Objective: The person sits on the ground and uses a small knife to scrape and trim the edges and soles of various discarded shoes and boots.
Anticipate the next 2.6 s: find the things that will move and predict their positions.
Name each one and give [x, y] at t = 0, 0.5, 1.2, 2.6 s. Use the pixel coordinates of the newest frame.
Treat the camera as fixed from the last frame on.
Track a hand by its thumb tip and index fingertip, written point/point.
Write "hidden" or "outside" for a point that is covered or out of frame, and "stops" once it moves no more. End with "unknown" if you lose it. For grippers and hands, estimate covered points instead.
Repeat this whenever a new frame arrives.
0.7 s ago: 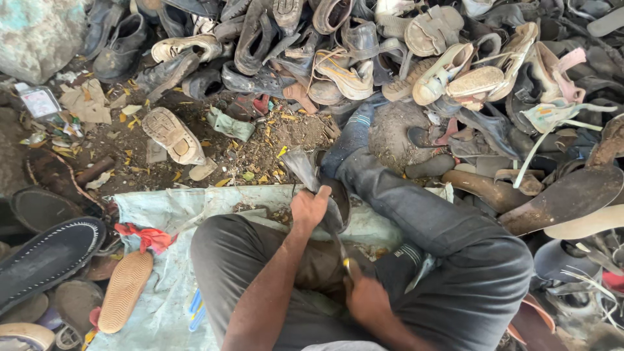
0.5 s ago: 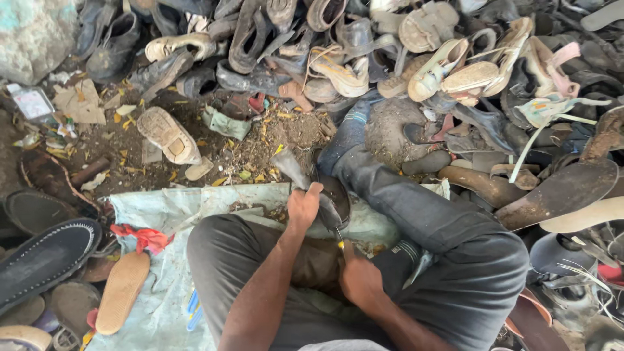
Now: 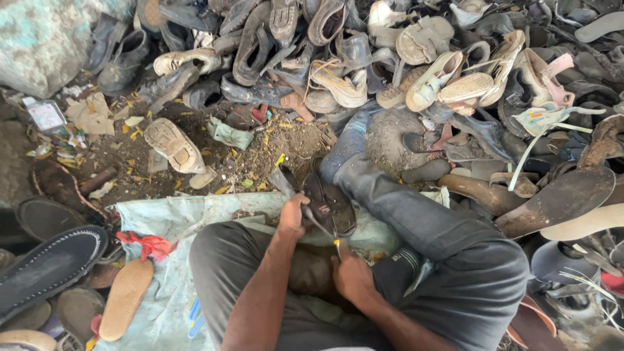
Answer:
small yellow-handled knife: [337, 243] [344, 205] [333, 200] [336, 235]
left hand: [306, 195]/[309, 198] [309, 196]/[299, 170] [307, 191]/[305, 191] [296, 190]/[293, 188]
right hand: [335, 259]/[342, 246] [349, 220]/[352, 204] [337, 211]/[337, 199] [346, 250]/[343, 235]

